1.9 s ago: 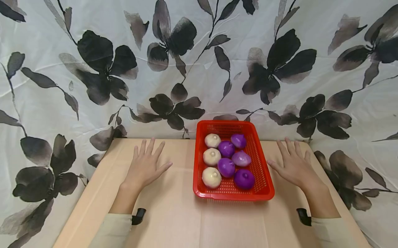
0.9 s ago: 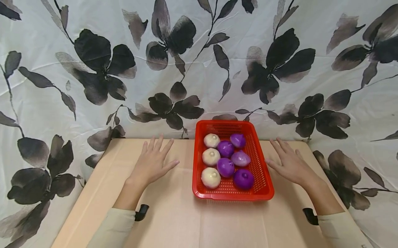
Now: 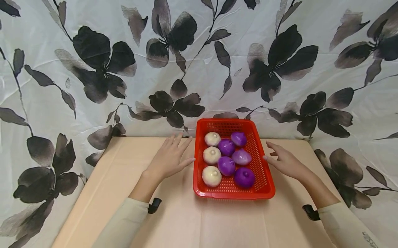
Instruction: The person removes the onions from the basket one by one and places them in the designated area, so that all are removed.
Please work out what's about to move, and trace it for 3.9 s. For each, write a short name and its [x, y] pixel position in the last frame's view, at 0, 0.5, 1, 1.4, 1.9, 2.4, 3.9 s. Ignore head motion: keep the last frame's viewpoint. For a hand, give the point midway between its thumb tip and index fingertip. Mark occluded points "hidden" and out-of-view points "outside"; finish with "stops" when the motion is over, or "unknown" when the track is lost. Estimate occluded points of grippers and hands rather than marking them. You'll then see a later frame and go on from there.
white onion: [211, 176] [211, 176] [211, 176] [211, 176] [213, 176] [213, 177] [212, 154]
left hand: [191, 148] [202, 148] [216, 153] [221, 164] [218, 175] [216, 177] [214, 154]

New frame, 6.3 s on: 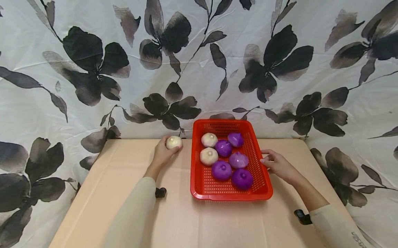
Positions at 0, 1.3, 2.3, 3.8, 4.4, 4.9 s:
left hand: [173, 142] [171, 139] [187, 129] [227, 142] [231, 138] [231, 156]

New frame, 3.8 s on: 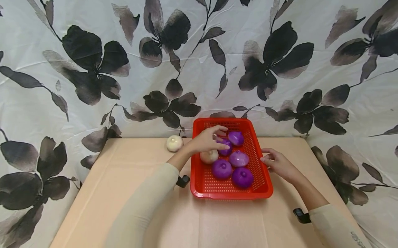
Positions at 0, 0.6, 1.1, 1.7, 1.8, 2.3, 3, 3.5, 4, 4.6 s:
purple onion: [222, 169] [222, 169] [222, 169] [222, 169] [222, 169] [222, 170] [223, 171] [225, 160] [218, 149] [194, 136]
left hand: [228, 139] [232, 135] [232, 153] [229, 164] [228, 165] [227, 169] [228, 170] [228, 158] [220, 146] [194, 131]

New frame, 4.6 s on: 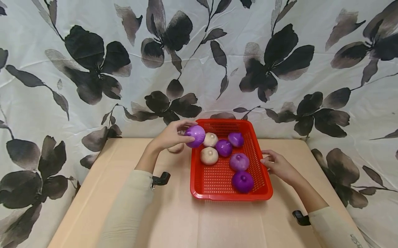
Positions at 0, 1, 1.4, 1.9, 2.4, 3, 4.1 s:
purple onion: [195, 136] [155, 134] [154, 139] stops
left hand: [194, 132] [153, 130] [152, 134] [151, 138] [150, 137] [150, 138] [148, 129]

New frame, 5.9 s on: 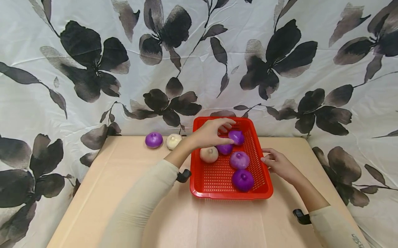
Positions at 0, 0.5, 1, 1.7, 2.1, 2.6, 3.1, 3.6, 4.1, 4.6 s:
dark purple onion: [243, 180] [243, 180] [243, 180] [243, 181] [244, 183] [242, 181] [241, 173] [230, 150] [198, 136] [164, 135]
left hand: [234, 133] [242, 153] [240, 168] [243, 175] [244, 179] [242, 178] [241, 170] [227, 146] [194, 134] [159, 132]

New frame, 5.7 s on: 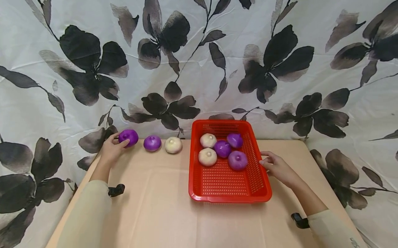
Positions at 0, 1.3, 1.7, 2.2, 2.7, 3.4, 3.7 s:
left hand: [121, 136] [120, 143] [119, 142] [117, 140] [118, 142] [108, 128] [118, 115]

